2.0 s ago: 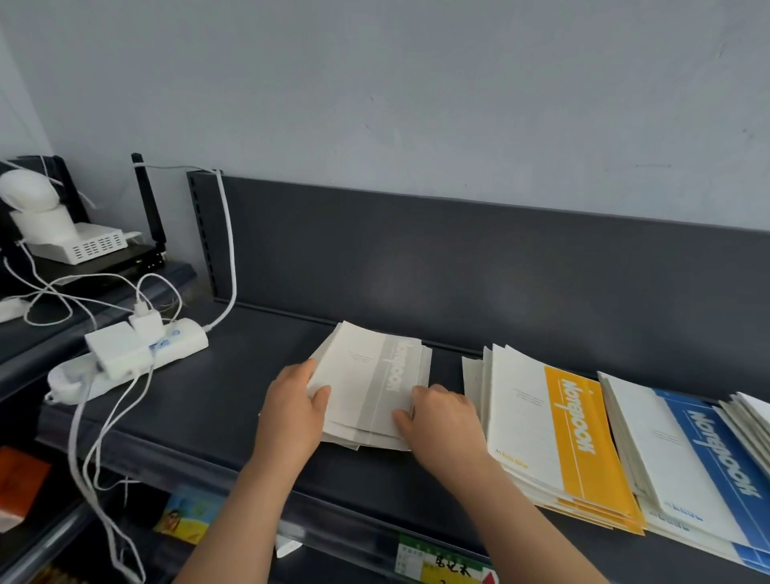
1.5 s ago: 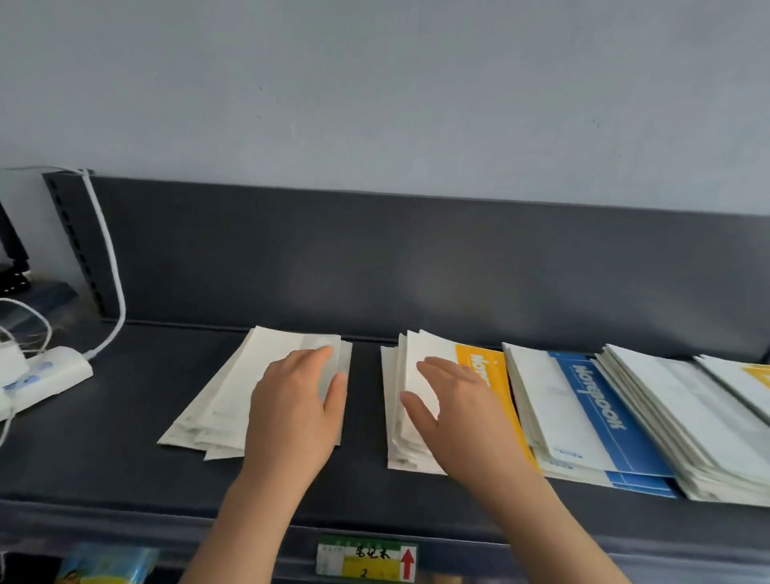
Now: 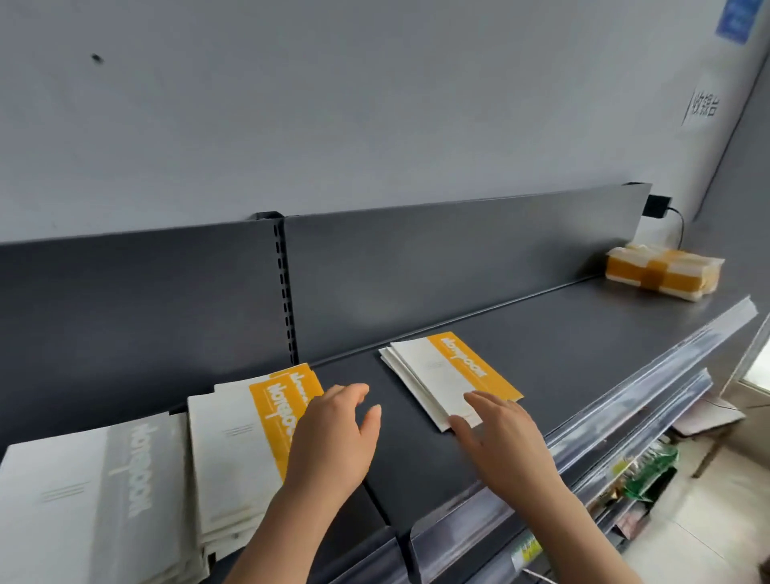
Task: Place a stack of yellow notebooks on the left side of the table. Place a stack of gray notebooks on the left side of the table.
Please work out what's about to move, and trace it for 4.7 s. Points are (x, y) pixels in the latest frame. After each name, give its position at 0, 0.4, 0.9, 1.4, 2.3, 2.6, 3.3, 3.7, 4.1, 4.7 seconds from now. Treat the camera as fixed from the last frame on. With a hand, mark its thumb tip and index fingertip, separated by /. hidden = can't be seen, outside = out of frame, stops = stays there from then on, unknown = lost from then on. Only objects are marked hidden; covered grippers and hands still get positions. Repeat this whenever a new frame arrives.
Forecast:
thin bunch of yellow notebooks: (455, 373) (456, 368) (444, 376) (440, 377) (397, 370) (306, 404) (288, 432) stops
thin bunch of gray notebooks: hidden hidden hidden (446, 375) (446, 375) (446, 375) (446, 375) (428, 385) (411, 391) (419, 390)
left hand: (375, 396)/(368, 374) (429, 387)/(428, 400) (408, 394)/(394, 395) (407, 400)/(389, 395) (369, 400)/(355, 377) (272, 434)/(253, 408) (301, 410)/(285, 380) (405, 400)/(411, 402) (409, 398)/(400, 393) (431, 399)/(419, 387)
right hand: (453, 410)/(462, 399) (482, 389)/(469, 393) (492, 382)/(486, 398) (493, 380)/(476, 389) (427, 386)/(426, 362) (341, 421)/(339, 391) (379, 397)/(379, 376) (472, 387)/(475, 400) (493, 379)/(501, 392) (488, 380)/(500, 390)

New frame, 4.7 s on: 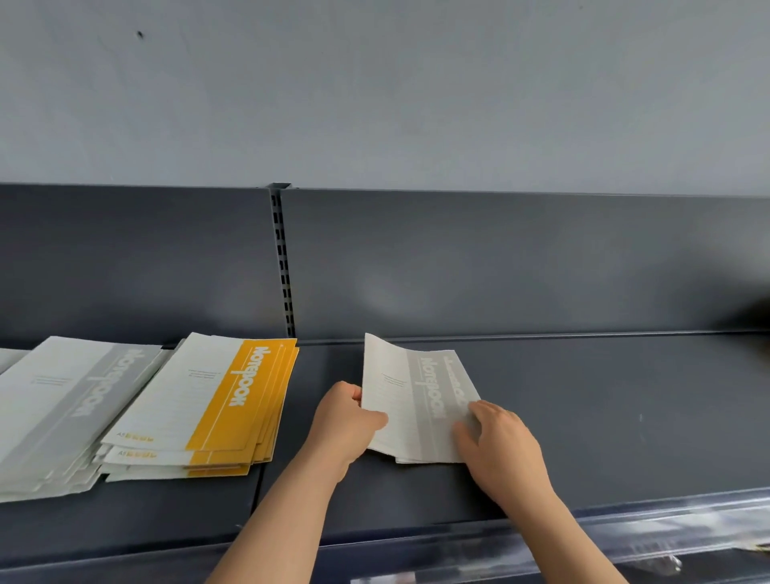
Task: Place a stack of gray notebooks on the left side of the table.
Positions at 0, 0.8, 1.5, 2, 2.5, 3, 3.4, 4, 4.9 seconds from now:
thin bunch of gray notebooks: (417, 403) (260, 379) outside outside outside outside outside hidden hidden
left hand: (382, 415)/(374, 397) (176, 404)/(172, 374) outside outside outside outside outside outside outside
right hand: (466, 417)/(478, 435) (257, 404)/(271, 394) outside outside outside outside outside outside outside

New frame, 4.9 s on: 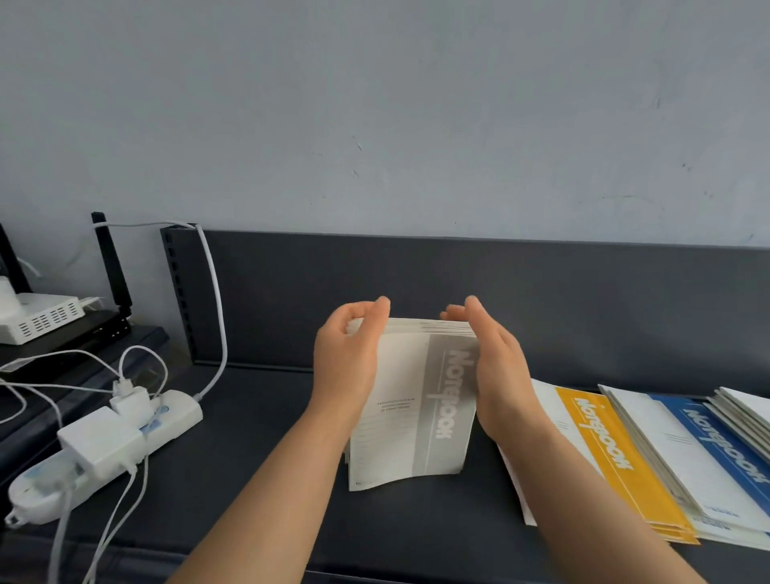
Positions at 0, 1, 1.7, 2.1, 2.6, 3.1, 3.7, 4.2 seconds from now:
thick stack of gray notebooks: (411, 401) (411, 389) (413, 398) (423, 400) (408, 384) stops
left hand: (385, 300)/(390, 306) (403, 427)/(374, 379) (395, 401)/(395, 387) (420, 428)/(412, 403) (379, 392)/(381, 369) (376, 411)/(358, 376) (412, 397)/(401, 383) (411, 403)/(405, 378)
right hand: (462, 305)/(438, 318) (432, 424)/(444, 384) (438, 423)/(420, 414) (427, 425)/(410, 411) (435, 407)/(432, 389) (423, 412)/(434, 385) (426, 404)/(403, 398) (423, 407)/(402, 399)

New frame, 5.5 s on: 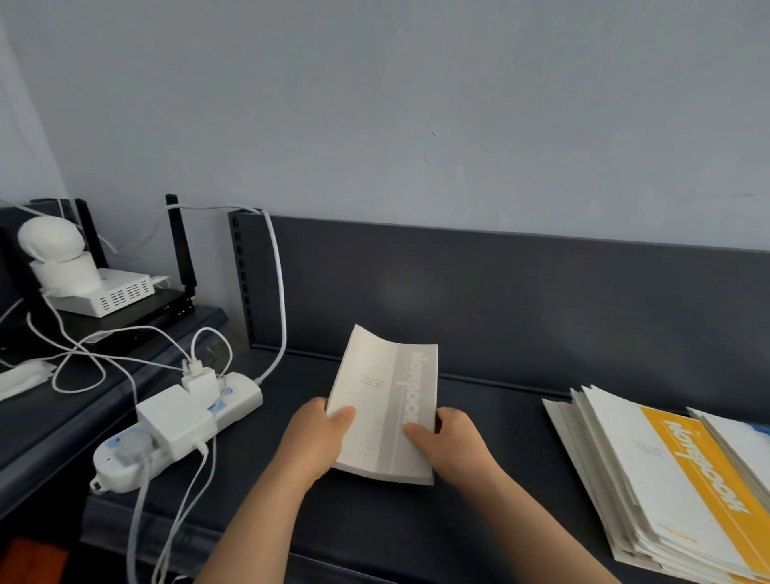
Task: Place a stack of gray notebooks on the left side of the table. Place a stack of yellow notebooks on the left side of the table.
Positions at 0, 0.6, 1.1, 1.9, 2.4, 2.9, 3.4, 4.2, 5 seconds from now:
thick stack of gray notebooks: (384, 406) (385, 423) stops
thick stack of yellow notebooks: (674, 484) (674, 484) (674, 484) (643, 485) (641, 472) (646, 439) (678, 443) (615, 416) (616, 421)
left hand: (350, 402)/(345, 409) (351, 417)/(337, 425) (406, 393)/(382, 365) (654, 439)/(628, 449) (674, 459)/(650, 447) (725, 467)/(623, 369) outside/(649, 288) (656, 412)/(609, 387) (641, 410)/(600, 384)
right hand: (409, 423)/(412, 421) (408, 431)/(424, 444) (466, 406)/(487, 372) (679, 474)/(685, 440) (695, 473)/(724, 433) (723, 461)/(739, 406) outside (744, 474)/(724, 405) (758, 436)/(708, 402)

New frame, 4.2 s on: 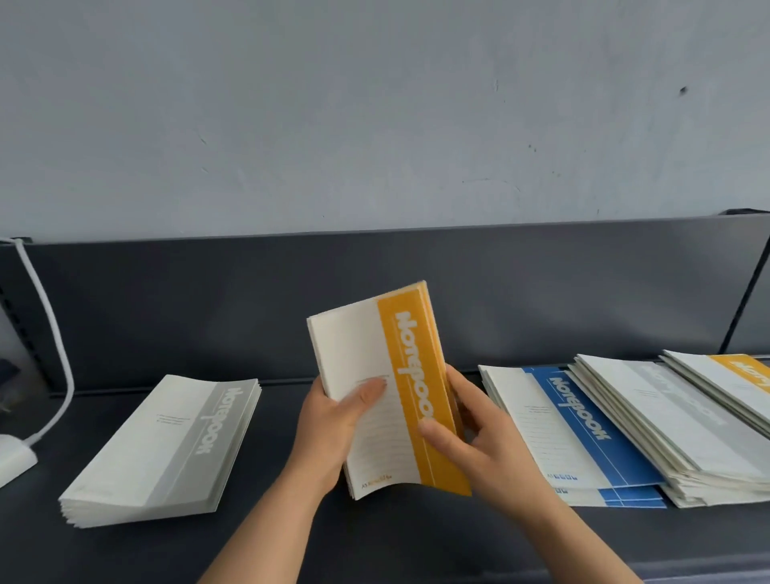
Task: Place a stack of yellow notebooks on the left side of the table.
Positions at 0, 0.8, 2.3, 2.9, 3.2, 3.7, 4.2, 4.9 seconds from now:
thick stack of yellow notebooks: (387, 390) (393, 394) (418, 419) (405, 397) (399, 386) (393, 380) (350, 421) (345, 425)
left hand: (390, 382)/(371, 366) (387, 382)/(365, 365) (437, 399)/(395, 356) (401, 369)/(379, 340) (382, 388)/(356, 348) (375, 388)/(350, 373) (306, 422)/(309, 418) (297, 417)/(278, 399)
right hand: (417, 424)/(423, 366) (436, 388)/(425, 364) (419, 383)/(390, 384) (407, 369)/(432, 348) (392, 403)/(427, 360) (414, 382)/(423, 377) (369, 395)/(382, 414) (364, 400)/(376, 412)

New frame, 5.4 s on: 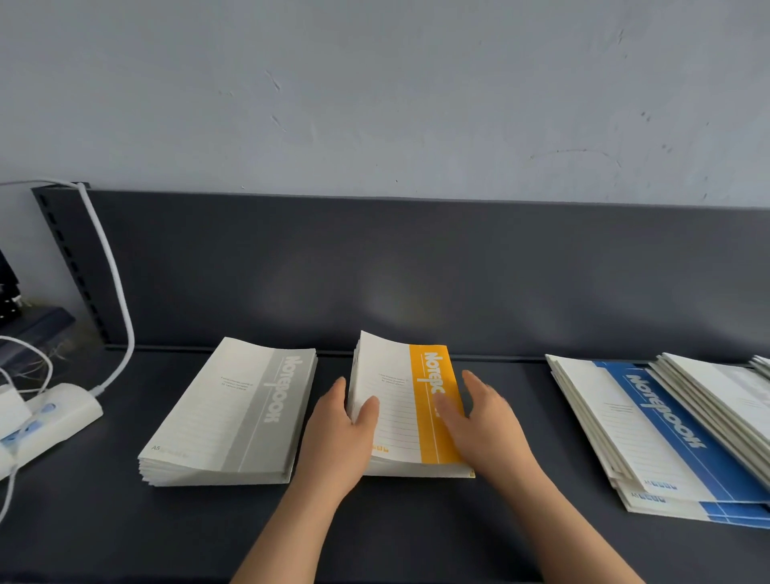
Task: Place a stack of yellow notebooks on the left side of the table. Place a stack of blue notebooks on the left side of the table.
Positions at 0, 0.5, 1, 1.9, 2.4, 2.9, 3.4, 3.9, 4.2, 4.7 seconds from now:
thick stack of yellow notebooks: (407, 405) (384, 404) stops
stack of blue notebooks: (656, 434) (656, 434) (653, 421) (694, 392) (693, 388) (646, 378) (585, 419) (619, 423) (656, 425) (656, 425)
left hand: (375, 390)/(346, 364) (523, 384)/(479, 338) (642, 411)/(622, 413) (687, 388)/(607, 337) (643, 373)/(612, 331) (587, 395)/(565, 358) (538, 412)/(523, 408) (566, 386)/(528, 353) (635, 371)/(593, 326) (750, 401)/(710, 360)
right hand: (440, 389)/(453, 378) (580, 396)/(597, 366) (681, 437)/(668, 448) (713, 390)/(713, 354) (707, 390)/(704, 365) (668, 397)/(661, 386) (606, 410)/(609, 414) (630, 396)/(627, 384) (695, 382)/(687, 353) outside

